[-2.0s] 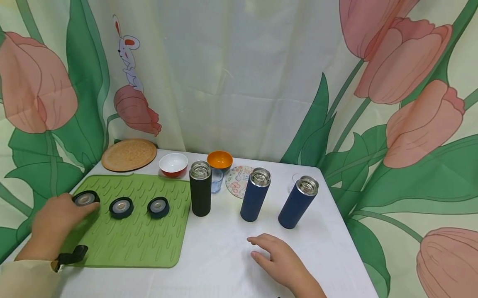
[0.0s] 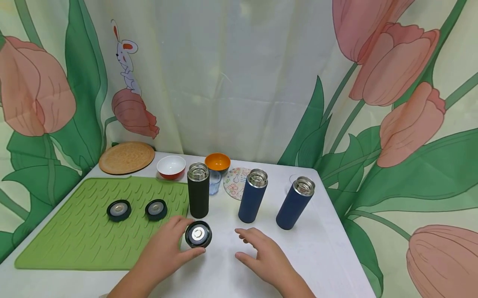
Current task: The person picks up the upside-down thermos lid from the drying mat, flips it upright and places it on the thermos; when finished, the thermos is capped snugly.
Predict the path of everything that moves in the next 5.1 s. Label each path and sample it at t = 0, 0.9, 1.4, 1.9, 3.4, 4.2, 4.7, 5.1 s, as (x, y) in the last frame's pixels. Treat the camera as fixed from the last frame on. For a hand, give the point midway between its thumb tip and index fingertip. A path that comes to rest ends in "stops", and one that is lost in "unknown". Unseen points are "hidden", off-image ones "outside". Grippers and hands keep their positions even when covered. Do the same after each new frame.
black thermos lid with steel top: (199, 234) (219, 235) (221, 233) (219, 239) (195, 228) (186, 174) (199, 165) (200, 167)
left hand: (203, 237) (221, 239) (225, 232) (222, 236) (201, 231) (190, 176) (202, 168) (202, 170)
right hand: (236, 244) (224, 238) (224, 235) (226, 237) (207, 186) (202, 189) stops

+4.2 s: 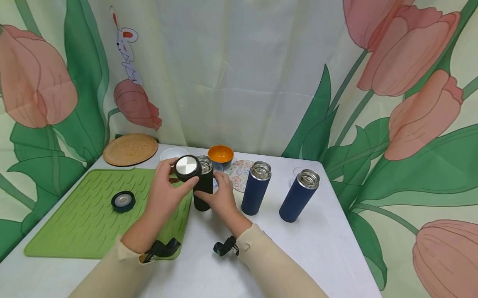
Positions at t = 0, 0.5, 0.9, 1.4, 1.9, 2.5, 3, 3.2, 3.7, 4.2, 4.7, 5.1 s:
black thermos lid with steel top: (187, 167) (202, 158) stops
left hand: (192, 169) (205, 161) (204, 163) (204, 165) (208, 165) stops

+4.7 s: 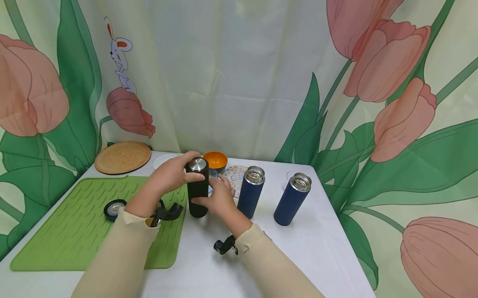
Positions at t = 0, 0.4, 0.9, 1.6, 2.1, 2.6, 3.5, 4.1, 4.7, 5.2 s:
left hand: (205, 168) (202, 166) (205, 167) (205, 169) (206, 169) (205, 169) (205, 170) (206, 169) (182, 187) (119, 198)

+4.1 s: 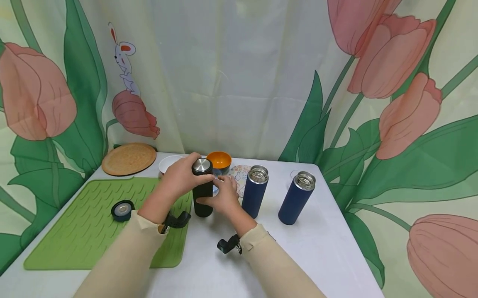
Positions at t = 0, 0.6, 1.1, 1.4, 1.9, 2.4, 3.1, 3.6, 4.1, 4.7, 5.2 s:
navy blue thermos lid: (122, 210) (122, 210) (122, 210) (125, 210) (127, 205) (168, 215) (195, 219) (208, 222) (215, 225) (215, 226) (216, 220)
left hand: (210, 169) (187, 187) (125, 198) (122, 214) (125, 209) (168, 217) (196, 219) (210, 224) (220, 227) (217, 221) (220, 222)

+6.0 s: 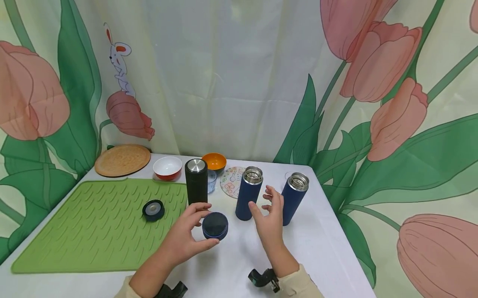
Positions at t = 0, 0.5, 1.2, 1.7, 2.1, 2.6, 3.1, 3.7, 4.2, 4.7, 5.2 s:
navy blue thermos lid: (215, 226) (218, 232) (249, 172) stops
left hand: (220, 229) (223, 234) (253, 172) (255, 169) stops
right hand: (254, 197) (249, 199) (248, 198) (247, 198) stops

